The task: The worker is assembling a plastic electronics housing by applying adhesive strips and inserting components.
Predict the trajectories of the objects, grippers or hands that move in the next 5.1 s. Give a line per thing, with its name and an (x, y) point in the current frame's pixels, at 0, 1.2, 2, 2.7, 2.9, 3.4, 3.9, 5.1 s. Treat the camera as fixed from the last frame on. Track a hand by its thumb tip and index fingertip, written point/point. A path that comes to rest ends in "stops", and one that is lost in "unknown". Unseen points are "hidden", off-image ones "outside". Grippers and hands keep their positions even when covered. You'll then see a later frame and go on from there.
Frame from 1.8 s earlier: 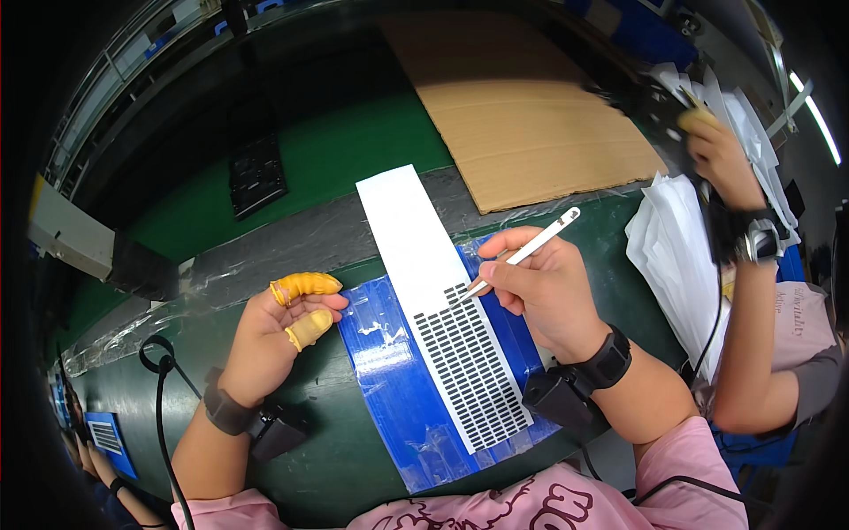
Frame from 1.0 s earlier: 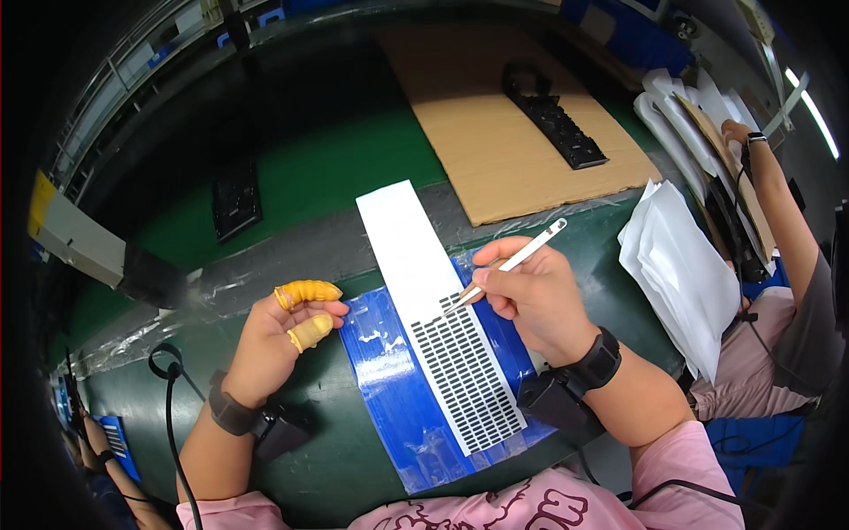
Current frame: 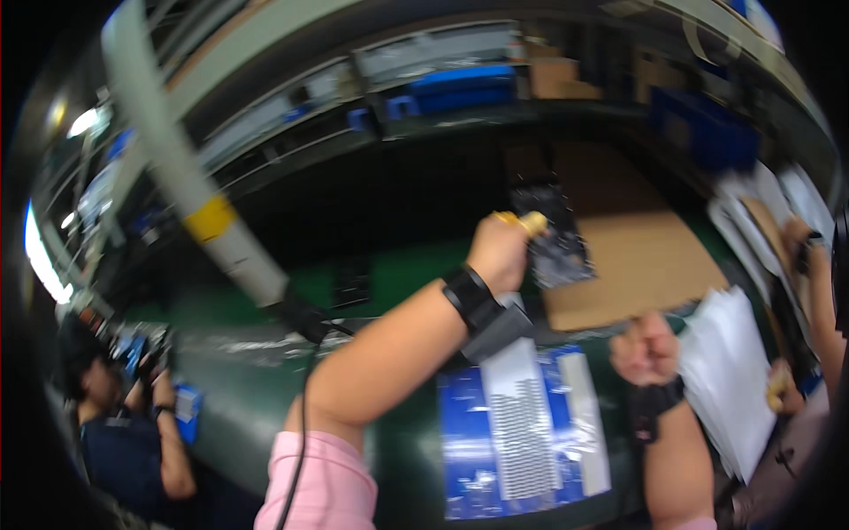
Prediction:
metal tweezers: (646, 342) (527, 347) (515, 348) (518, 350) (544, 335) (574, 362) (572, 364) (512, 339)
black plastic housing: (549, 223) (418, 290) (420, 303) (423, 307) (419, 305) (405, 300) (413, 299) (420, 310)
left hand: (546, 214)/(550, 214) (421, 320)/(447, 302) (419, 317)/(453, 311) (430, 341)/(448, 309) (433, 367)/(435, 297) (357, 279)/(398, 279) (387, 285)/(416, 276) (407, 320)/(454, 320)
right hand: (669, 342)/(658, 332) (506, 352)/(517, 317) (494, 351)/(502, 324) (493, 352)/(503, 325) (535, 333)/(543, 308) (545, 368)/(548, 355) (542, 372)/(543, 356) (494, 339)/(499, 316)

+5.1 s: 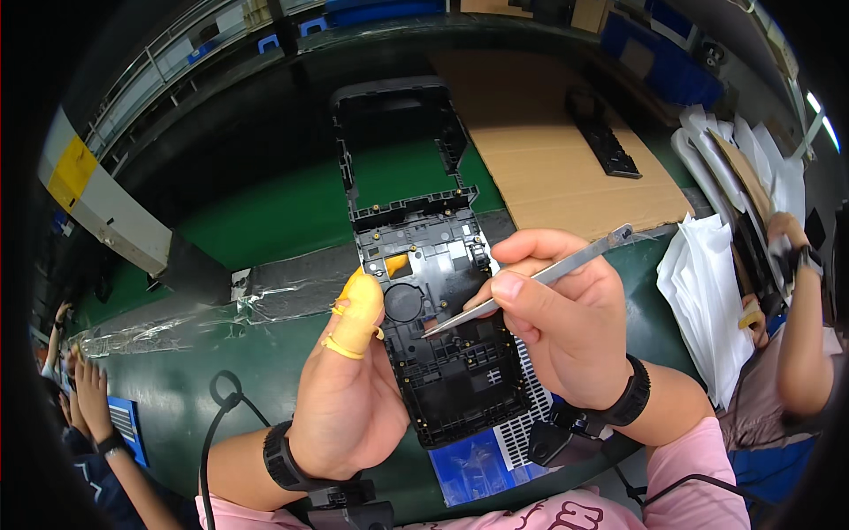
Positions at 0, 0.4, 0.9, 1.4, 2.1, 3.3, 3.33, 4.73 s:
metal tweezers: (531, 282) (532, 283) (533, 279) (539, 279) (542, 293) (549, 290) (558, 286) (656, 270)
black plastic housing: (424, 265) (425, 264) (425, 262) (427, 262) (442, 271) (452, 269) (452, 264) (261, 209)
black plastic housing: (601, 134) (601, 134) (601, 134) (601, 134) (601, 134) (601, 134) (601, 134) (505, 175)
right hand: (507, 285)/(501, 248) (505, 281)/(502, 243) (509, 277)/(503, 241) (521, 276)/(514, 244) (525, 295)/(517, 260) (524, 293)/(518, 259) (520, 290)/(515, 258) (657, 259)/(652, 253)

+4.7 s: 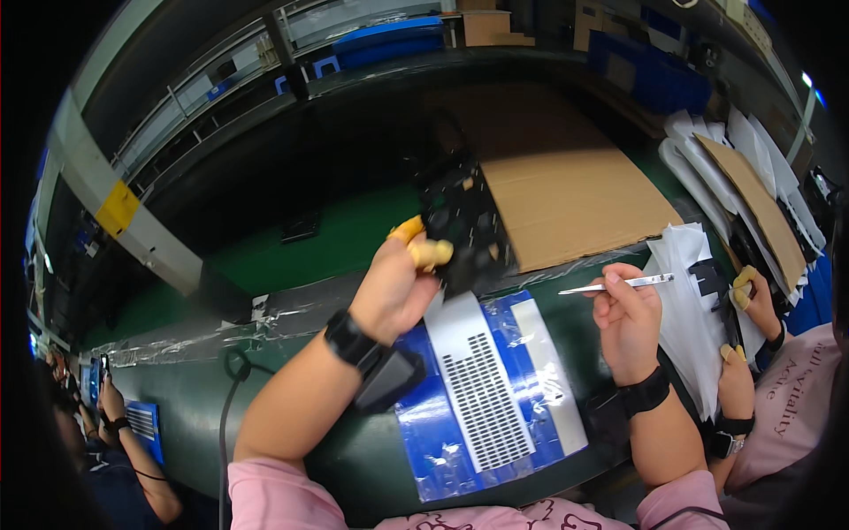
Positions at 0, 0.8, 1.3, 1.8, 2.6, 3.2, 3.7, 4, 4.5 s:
metal tweezers: (617, 285) (520, 320) (505, 320) (502, 342) (504, 346) (537, 312) (510, 326) (510, 328) (512, 341)
black plastic housing: (459, 212) (331, 265) (358, 271) (388, 304) (394, 308) (389, 297) (338, 266) (364, 280) (426, 323)
left hand: (447, 247)/(447, 213) (335, 255)/(331, 237) (334, 261)/(338, 239) (387, 304)/(401, 276) (393, 314)/(407, 284) (408, 342)/(380, 266) (299, 254)/(317, 244) (325, 268)/(346, 254) (395, 313)/(431, 296)
right hand: (617, 273)/(612, 269) (493, 325)/(496, 318) (480, 326)/(481, 318) (491, 336)/(492, 312) (489, 349)/(491, 325) (533, 307)/(531, 287) (478, 333)/(479, 322) (482, 334)/(483, 321) (496, 341)/(499, 318)

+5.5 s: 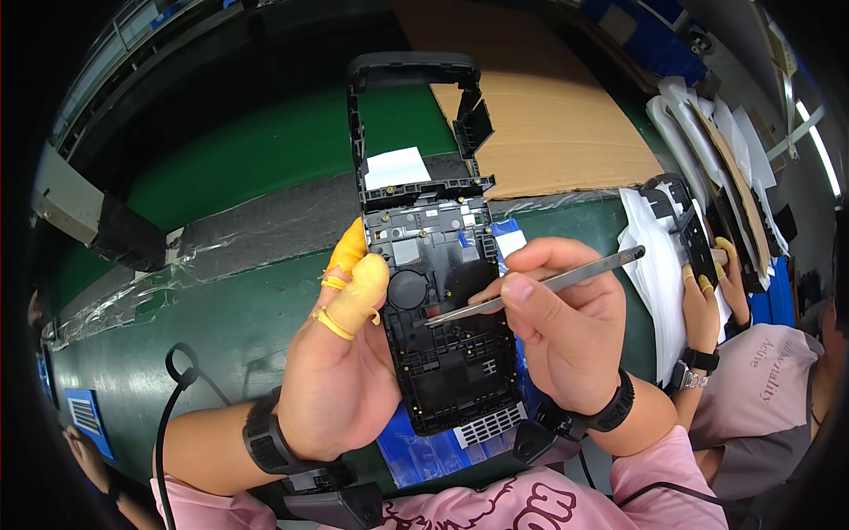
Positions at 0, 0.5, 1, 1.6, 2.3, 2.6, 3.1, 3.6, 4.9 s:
metal tweezers: (536, 288) (544, 263) (589, 233) (579, 225) (572, 226) (564, 228) (521, 229) (506, 221) (533, 215)
black plastic housing: (431, 249) (431, 220) (268, 118) (181, 147) stops
left hand: (365, 249)/(403, 209) (445, 302)/(405, 197) (280, 132)/(253, 117) (204, 396)/(207, 346) (328, 392)/(356, 320) (313, 388)/(337, 325) outside/(261, 500) outside (458, 468)/(452, 448)
right hand: (514, 286)/(514, 255) (533, 260)/(532, 233) (593, 220)/(580, 206) (576, 210)/(562, 202) (572, 210)/(561, 203) (567, 210)/(554, 205) (498, 238)/(487, 228) (473, 217)/(466, 219) (525, 203)/(515, 201)

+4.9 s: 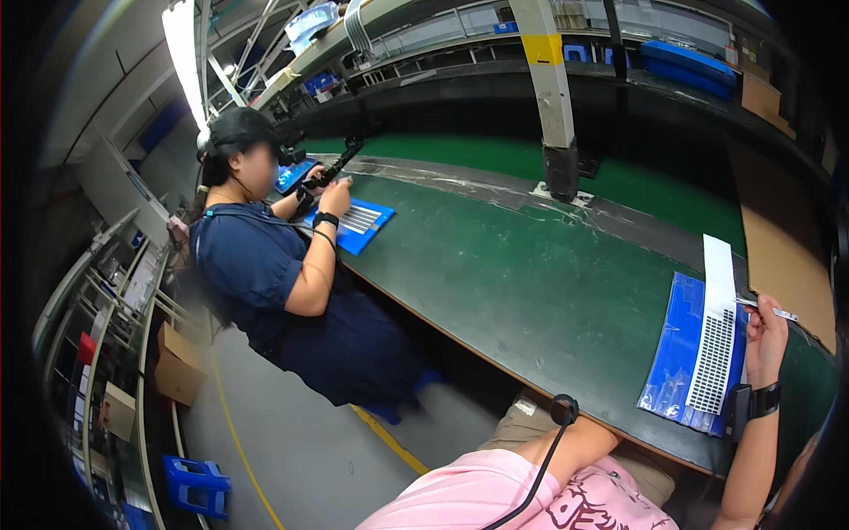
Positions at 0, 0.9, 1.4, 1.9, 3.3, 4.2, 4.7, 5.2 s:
metal tweezers: (767, 309) (789, 318) (781, 318) (763, 316) (761, 321) stops
left hand: (624, 461)/(628, 449) (596, 406)/(614, 406) (656, 245)/(659, 238) (655, 259)/(659, 248) (654, 266)/(659, 254) (669, 270)/(674, 262) stops
right hand: (766, 299)/(762, 297) (791, 306)/(787, 303) (772, 310)/(772, 308) (757, 310)/(755, 307) (748, 312)/(745, 310) (756, 315)/(755, 314) stops

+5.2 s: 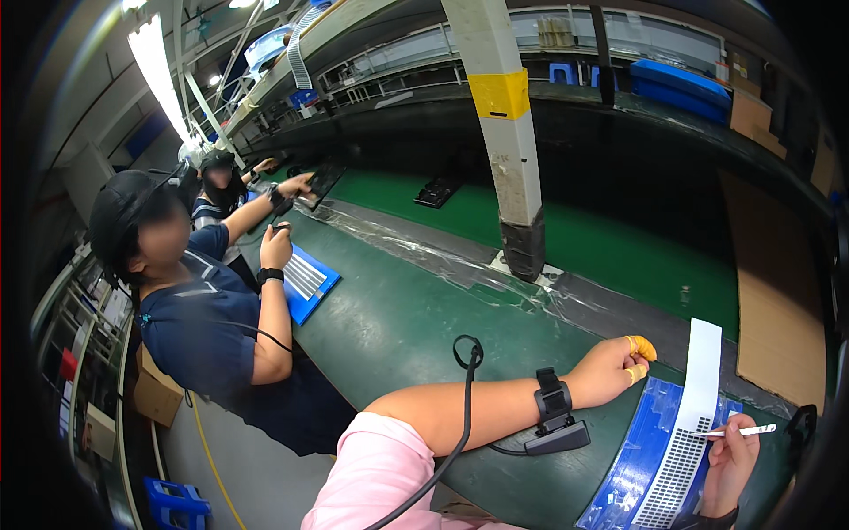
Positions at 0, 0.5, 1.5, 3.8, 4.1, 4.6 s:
left hand: (643, 370)/(651, 358) (644, 368)/(652, 357) (643, 368)/(650, 357) (620, 365)/(628, 353) (656, 370)/(662, 361) (644, 368)/(652, 359)
right hand: (738, 421)/(735, 419) (738, 418)/(736, 418) (740, 419)/(739, 416) (716, 425)/(715, 419) (743, 429)/(743, 425) (737, 421)/(736, 418)

